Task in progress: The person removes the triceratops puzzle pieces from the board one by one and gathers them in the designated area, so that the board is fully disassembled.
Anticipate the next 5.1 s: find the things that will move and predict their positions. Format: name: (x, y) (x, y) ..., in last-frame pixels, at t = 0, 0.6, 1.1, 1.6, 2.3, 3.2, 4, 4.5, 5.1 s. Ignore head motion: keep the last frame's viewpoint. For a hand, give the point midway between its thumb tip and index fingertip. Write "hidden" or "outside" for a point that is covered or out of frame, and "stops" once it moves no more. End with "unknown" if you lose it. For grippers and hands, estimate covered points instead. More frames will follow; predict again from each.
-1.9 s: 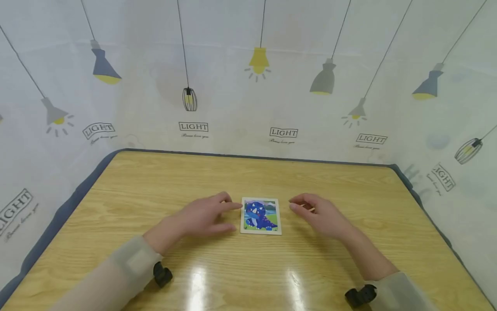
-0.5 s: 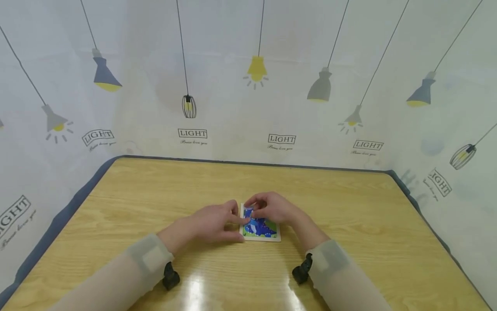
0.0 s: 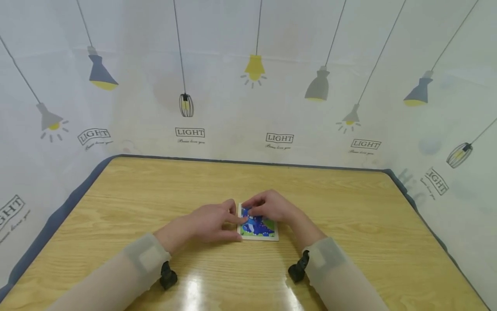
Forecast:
blue and pale corner puzzle piece: (246, 212) (246, 210) (247, 210) (247, 210) (247, 205) (296, 195) (298, 193) stops
right hand: (246, 207) (247, 206) (246, 206) (246, 204) (248, 199) (295, 189) (297, 190) stops

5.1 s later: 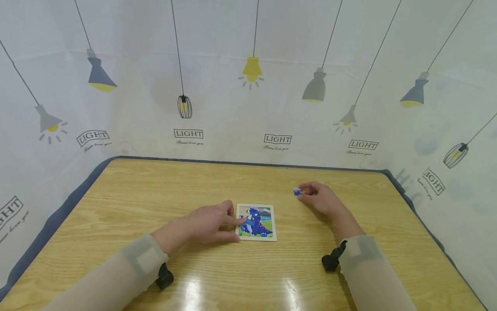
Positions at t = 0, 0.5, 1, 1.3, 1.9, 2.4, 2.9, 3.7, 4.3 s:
right hand: (297, 190) (296, 189) (291, 187) (264, 199) (253, 210) (253, 211) (253, 211) (255, 206) (257, 204)

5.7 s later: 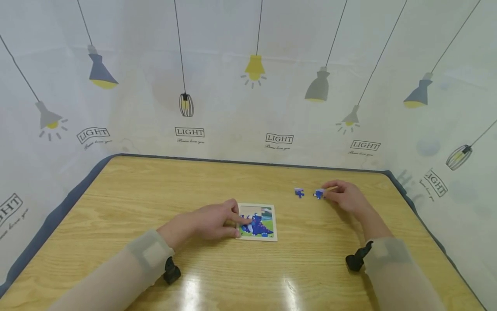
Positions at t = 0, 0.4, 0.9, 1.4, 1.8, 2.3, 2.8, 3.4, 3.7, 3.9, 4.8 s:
teal landscape corner puzzle piece: (267, 213) (267, 213) (267, 213) (267, 213) (267, 213) (267, 213) (267, 213) (268, 213) (268, 212) (266, 209) (327, 190)
right hand: (319, 188) (316, 189) (317, 189) (318, 186) (296, 192) (265, 209) (265, 213) (265, 212) (266, 208) (267, 204) (324, 183)

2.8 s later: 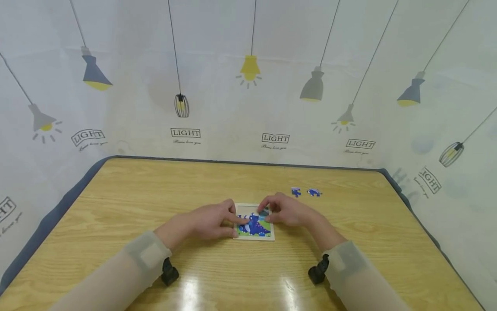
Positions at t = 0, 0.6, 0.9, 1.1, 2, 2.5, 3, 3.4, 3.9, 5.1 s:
teal landscape corner puzzle piece: (264, 213) (265, 212) (265, 211) (263, 209) (323, 189) (334, 189) (334, 193) stops
right hand: (261, 213) (262, 212) (263, 208) (264, 203) (320, 182) (331, 185) (331, 190) (331, 189) (332, 188) (262, 199)

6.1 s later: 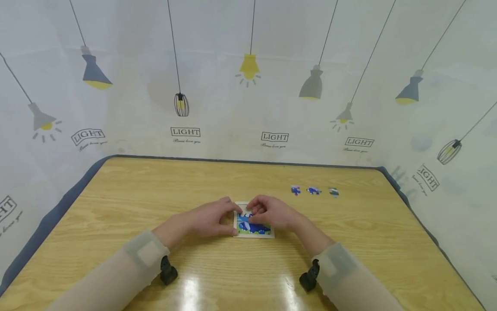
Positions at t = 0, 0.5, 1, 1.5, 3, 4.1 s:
light blue edge puzzle piece: (244, 219) (244, 219) (244, 219) (245, 217) (298, 206) (300, 205)
right hand: (248, 211) (247, 215) (248, 214) (250, 213) (299, 202) (297, 196)

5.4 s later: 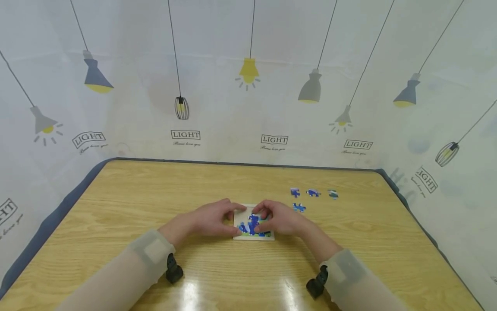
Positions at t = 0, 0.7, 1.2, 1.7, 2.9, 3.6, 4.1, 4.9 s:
dark blue interior puzzle piece: (254, 221) (254, 221) (256, 218) (260, 214) (318, 208) stops
right hand: (254, 218) (255, 216) (257, 211) (263, 206) (316, 203) (314, 204) (315, 201) (272, 212)

